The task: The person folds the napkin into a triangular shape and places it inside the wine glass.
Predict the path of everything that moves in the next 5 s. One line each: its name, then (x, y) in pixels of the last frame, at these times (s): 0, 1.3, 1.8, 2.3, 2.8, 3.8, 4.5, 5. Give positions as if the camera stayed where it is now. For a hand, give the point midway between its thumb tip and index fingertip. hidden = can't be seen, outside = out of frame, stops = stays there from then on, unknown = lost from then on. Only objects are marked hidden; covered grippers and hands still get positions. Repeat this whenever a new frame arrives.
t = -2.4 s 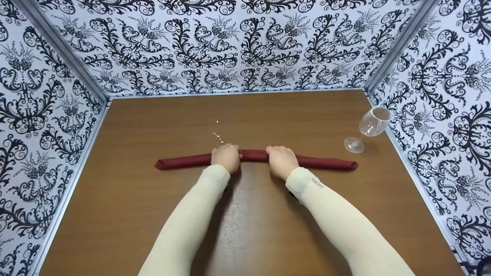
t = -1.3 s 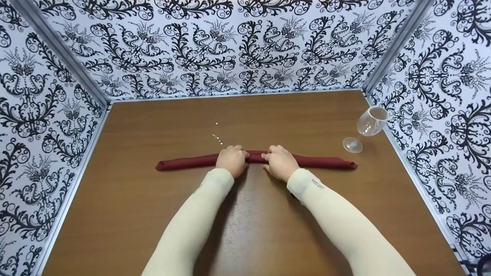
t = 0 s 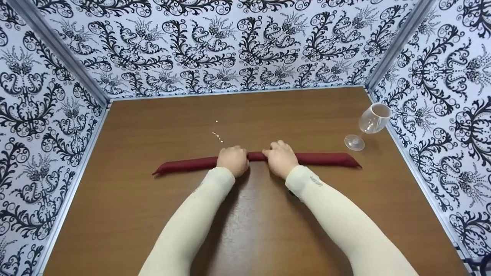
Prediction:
left hand: (246, 160) (243, 155) (244, 158) (245, 157) (243, 156) (238, 154) stops
right hand: (267, 157) (271, 155) (276, 157) (273, 160) (272, 160) (276, 157) (278, 153) (275, 150)

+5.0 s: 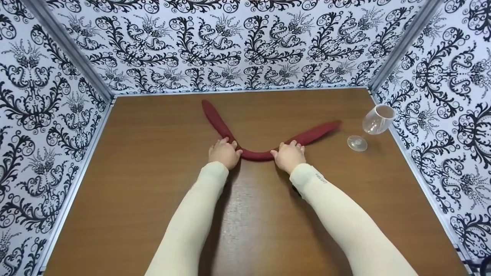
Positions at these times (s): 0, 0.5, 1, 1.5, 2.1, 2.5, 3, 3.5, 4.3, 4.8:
dark red cloth napkin: (257, 156) (257, 160) (258, 154) (255, 140) (258, 133) (258, 133) (253, 131) stops
left hand: (241, 149) (246, 149) (250, 150) (252, 150) (261, 151) stops
right hand: (279, 149) (269, 151) (264, 153) (263, 153) (263, 152) (262, 153) (272, 150) (316, 126) (388, 103) (381, 115)

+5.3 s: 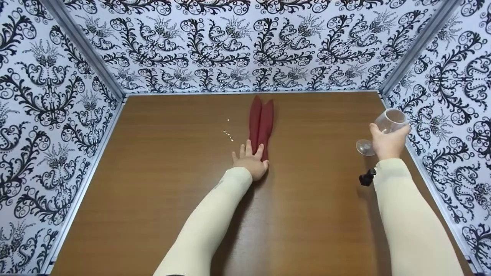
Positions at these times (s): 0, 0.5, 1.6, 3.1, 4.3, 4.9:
clear wine glass: (384, 129) (367, 122) (325, 115) (283, 126) (282, 130) (281, 130)
right hand: (387, 123) (369, 118) (326, 111) (283, 123) (282, 126) (287, 135)

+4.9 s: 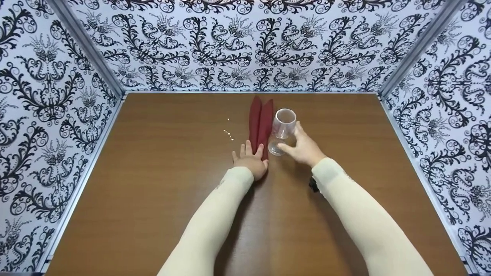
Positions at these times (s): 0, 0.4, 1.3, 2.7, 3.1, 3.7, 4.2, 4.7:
dark red cloth napkin: (260, 132) (260, 132) (257, 131) (244, 131) (239, 124) (235, 117) (237, 111) (242, 102)
right hand: (288, 135) (285, 156) unknown

